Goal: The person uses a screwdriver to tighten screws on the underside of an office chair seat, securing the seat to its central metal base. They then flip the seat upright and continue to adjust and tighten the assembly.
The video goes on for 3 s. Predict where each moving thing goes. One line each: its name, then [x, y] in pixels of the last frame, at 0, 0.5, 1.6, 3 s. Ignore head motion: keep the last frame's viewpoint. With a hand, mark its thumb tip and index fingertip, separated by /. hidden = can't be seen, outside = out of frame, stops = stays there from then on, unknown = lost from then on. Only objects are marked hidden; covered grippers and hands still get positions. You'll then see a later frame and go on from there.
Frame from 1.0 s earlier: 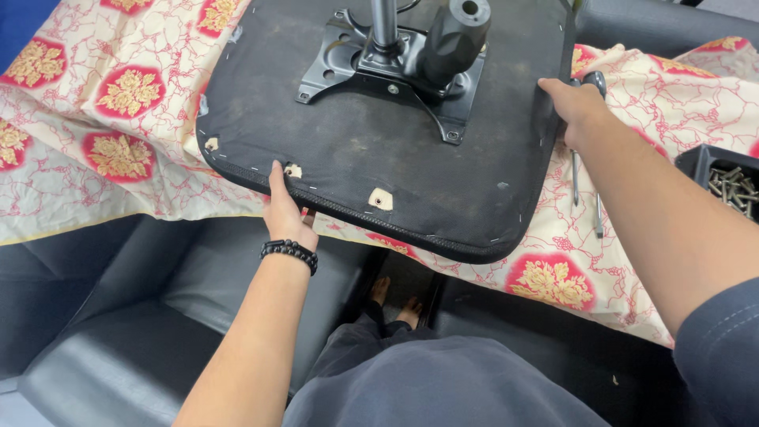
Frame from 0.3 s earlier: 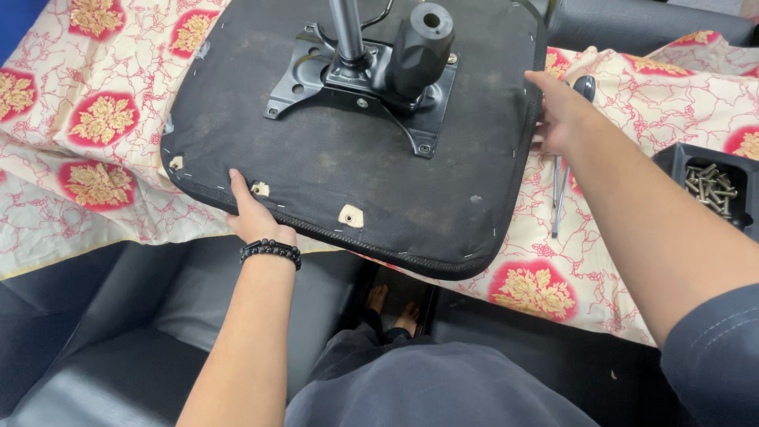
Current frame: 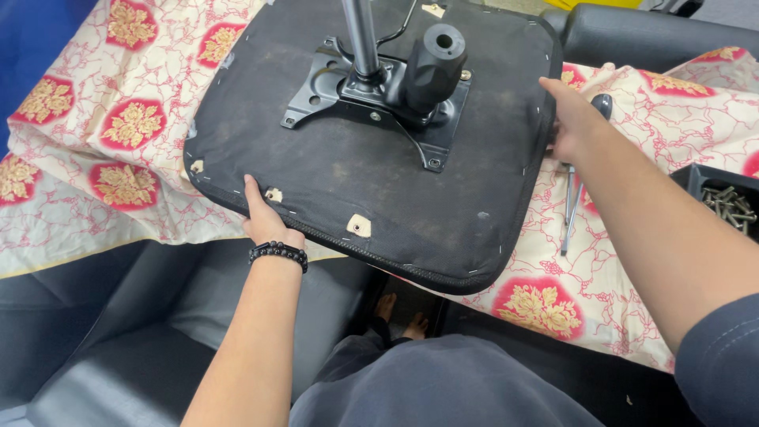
black office chair seat with attached metal base: [375, 111] [373, 109] [373, 107] [358, 118]
left hand: [246, 174]/[261, 193] [246, 174]/[266, 202] [243, 165]/[250, 181] [226, 81]/[236, 86]
right hand: [541, 79]/[528, 100] [527, 79]/[540, 93] [532, 24]/[537, 44] [581, 168]/[585, 174]

